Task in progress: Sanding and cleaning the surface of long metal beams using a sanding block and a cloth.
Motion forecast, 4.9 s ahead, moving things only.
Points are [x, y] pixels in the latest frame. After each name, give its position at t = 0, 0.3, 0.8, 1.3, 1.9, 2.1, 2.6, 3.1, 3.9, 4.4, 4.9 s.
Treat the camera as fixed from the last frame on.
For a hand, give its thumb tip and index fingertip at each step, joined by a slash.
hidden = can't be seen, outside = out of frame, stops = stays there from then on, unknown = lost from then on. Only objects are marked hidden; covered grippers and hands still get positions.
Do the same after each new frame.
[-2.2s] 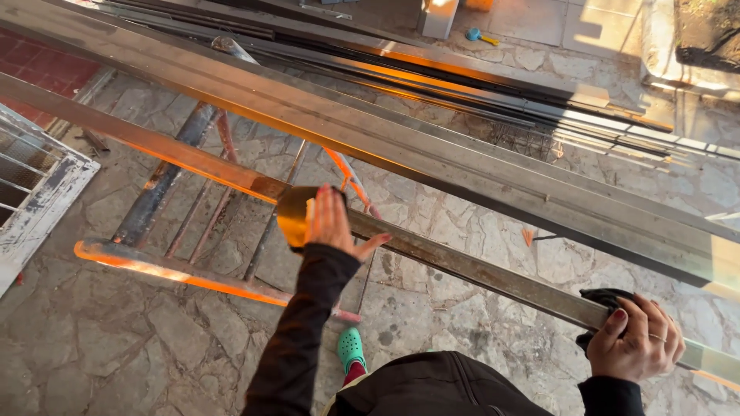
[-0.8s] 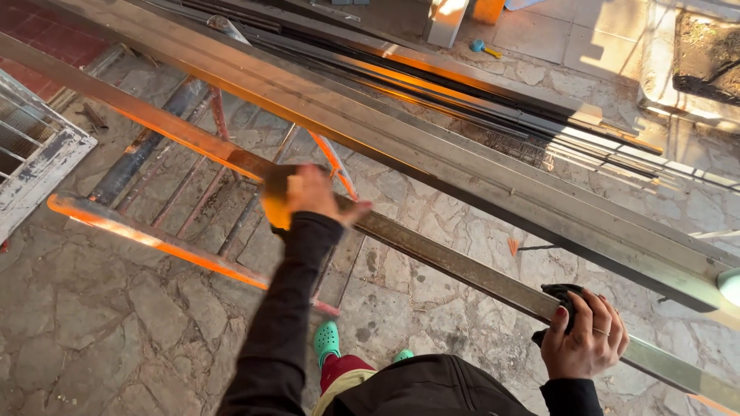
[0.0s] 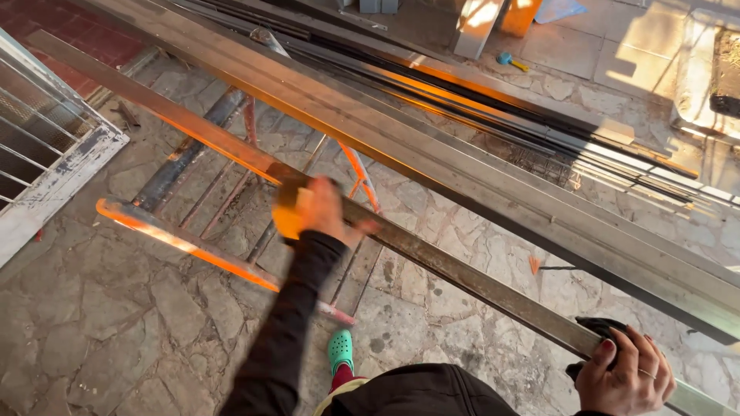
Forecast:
left hand: [380, 225]/[327, 175] [426, 289]/[398, 216] [374, 259]/[351, 198] [326, 206]/[292, 157] [414, 278]/[397, 209] [340, 211]/[304, 163] [330, 223]/[287, 175] [379, 281]/[358, 212] [339, 233]/[307, 178] [362, 237]/[324, 181] [372, 267]/[350, 201]

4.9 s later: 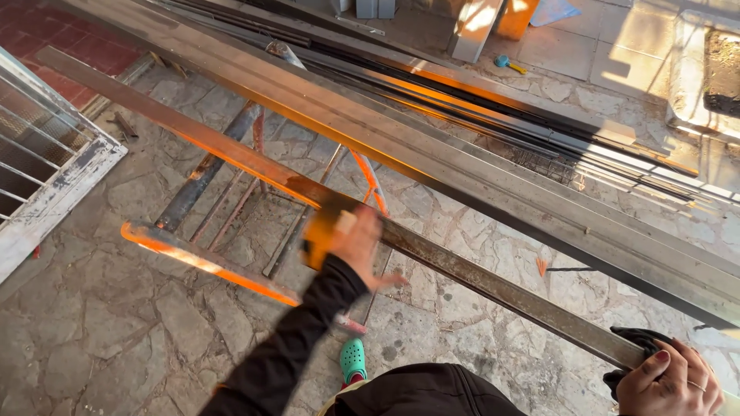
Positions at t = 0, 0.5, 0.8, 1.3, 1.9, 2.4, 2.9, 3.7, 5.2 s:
left hand: [408, 284]/[379, 216] [359, 238]/[316, 186] [351, 231]/[310, 177] [398, 292]/[369, 220] [360, 244]/[317, 188] [442, 319]/[419, 239] [498, 358]/[473, 270] [522, 330]/[483, 263] [527, 322]/[477, 247]
right hand: [669, 352]/[657, 345] [672, 351]/[659, 343] [670, 350]/[659, 342] [669, 350]/[656, 343] [669, 352]/[658, 344] [670, 352]/[656, 345] [664, 351]/[655, 344] [666, 354]/[655, 346] [645, 357]/[657, 345]

